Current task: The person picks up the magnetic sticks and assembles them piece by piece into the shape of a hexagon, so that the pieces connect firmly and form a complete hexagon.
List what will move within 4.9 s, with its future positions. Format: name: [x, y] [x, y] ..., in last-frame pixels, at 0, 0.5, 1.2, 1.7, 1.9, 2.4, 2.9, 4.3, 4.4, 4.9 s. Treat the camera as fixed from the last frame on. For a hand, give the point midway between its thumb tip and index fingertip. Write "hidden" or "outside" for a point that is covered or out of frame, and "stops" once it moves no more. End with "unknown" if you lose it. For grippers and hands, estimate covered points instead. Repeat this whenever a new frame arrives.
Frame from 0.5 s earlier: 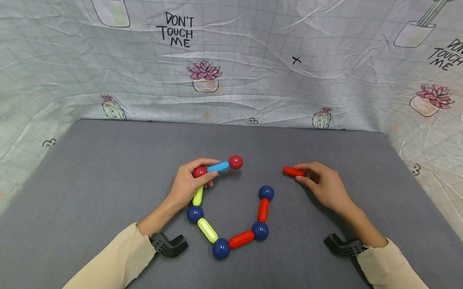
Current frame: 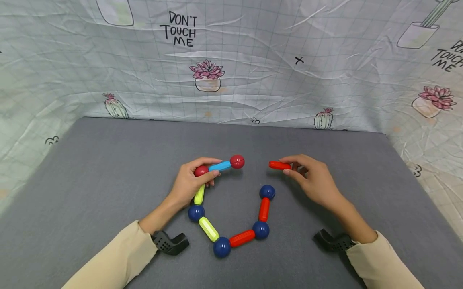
red magnetic stick: [280, 165] [266, 162] [257, 160] [256, 161] [255, 163] [253, 170] [252, 177] stops
right hand: [282, 168] [267, 163] [258, 160] [257, 160] [257, 163] [254, 171] [250, 179] [251, 181] [252, 181] [255, 183]

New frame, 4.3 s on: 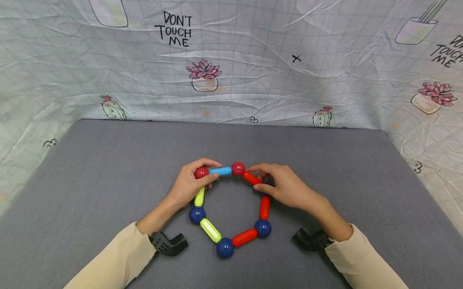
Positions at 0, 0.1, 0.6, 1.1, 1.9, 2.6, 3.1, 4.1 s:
red magnetic stick: [252, 179] [252, 179] [253, 179] [248, 170] stops
multicolored magnetic stick and ball assembly: [220, 171] [220, 172] [221, 173] [221, 176] [220, 184] stops
left hand: [218, 172] [218, 172] [219, 174] [221, 175] [221, 186] [218, 187] [225, 187] [226, 189]
right hand: [250, 180] [250, 181] [254, 182] [257, 169] [269, 178] [266, 181] [266, 186] [271, 187]

